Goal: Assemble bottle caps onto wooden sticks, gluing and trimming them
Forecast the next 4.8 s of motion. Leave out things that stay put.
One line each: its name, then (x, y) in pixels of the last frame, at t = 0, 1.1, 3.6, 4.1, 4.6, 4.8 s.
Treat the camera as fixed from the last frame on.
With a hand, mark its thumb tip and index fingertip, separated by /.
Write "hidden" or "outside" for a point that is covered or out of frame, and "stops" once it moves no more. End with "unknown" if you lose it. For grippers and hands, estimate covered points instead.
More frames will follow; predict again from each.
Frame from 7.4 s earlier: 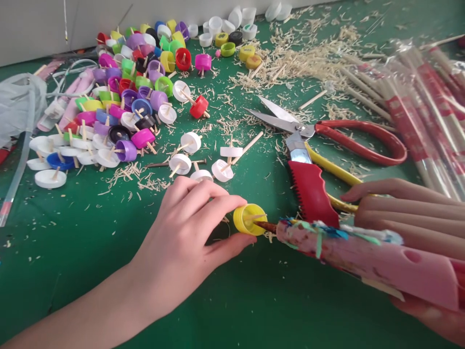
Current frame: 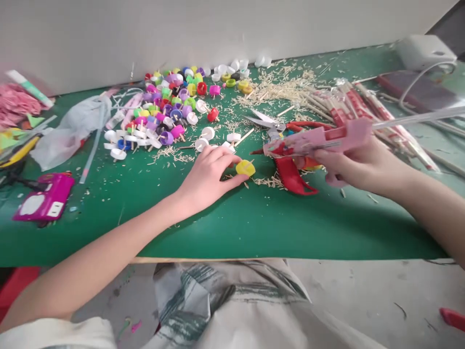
pink hot glue gun: (327, 142) hidden (320, 136) stops
yellow bottle cap on a stick: (246, 169) (237, 171) (213, 167) (111, 160) (114, 155) (114, 155)
left hand: (246, 177)/(240, 168) (244, 179)/(234, 167) (216, 176)/(212, 165) (112, 163)/(111, 160) (115, 156)/(109, 152) (138, 149)/(132, 143)

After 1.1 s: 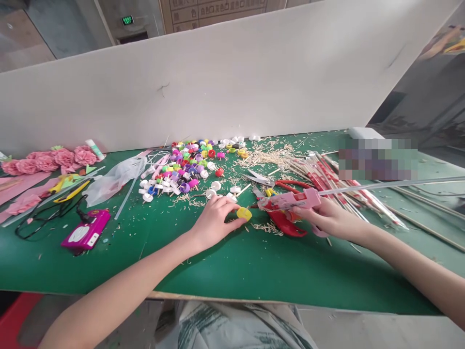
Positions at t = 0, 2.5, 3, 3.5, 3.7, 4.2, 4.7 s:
yellow bottle cap on a stick: (244, 214) (225, 210) (152, 199) (154, 196) stops
white bottle cap on a stick: hidden hidden (214, 202) (214, 202) (214, 202) (221, 205) (228, 209)
left hand: (250, 221)/(242, 212) (227, 217)/(225, 208) (152, 201)/(150, 199) (155, 196)/(149, 193) (174, 193)/(169, 188) (220, 206)/(214, 197) (232, 214)/(229, 209)

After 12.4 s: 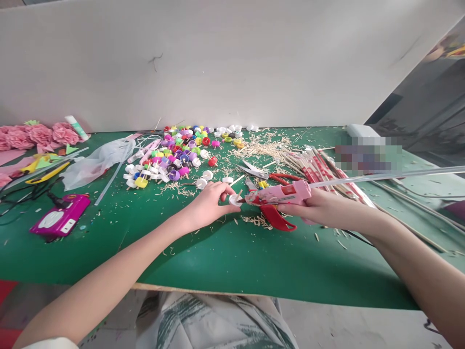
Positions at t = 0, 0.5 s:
right hand: (275, 203)/(274, 211) (277, 204)/(263, 203)

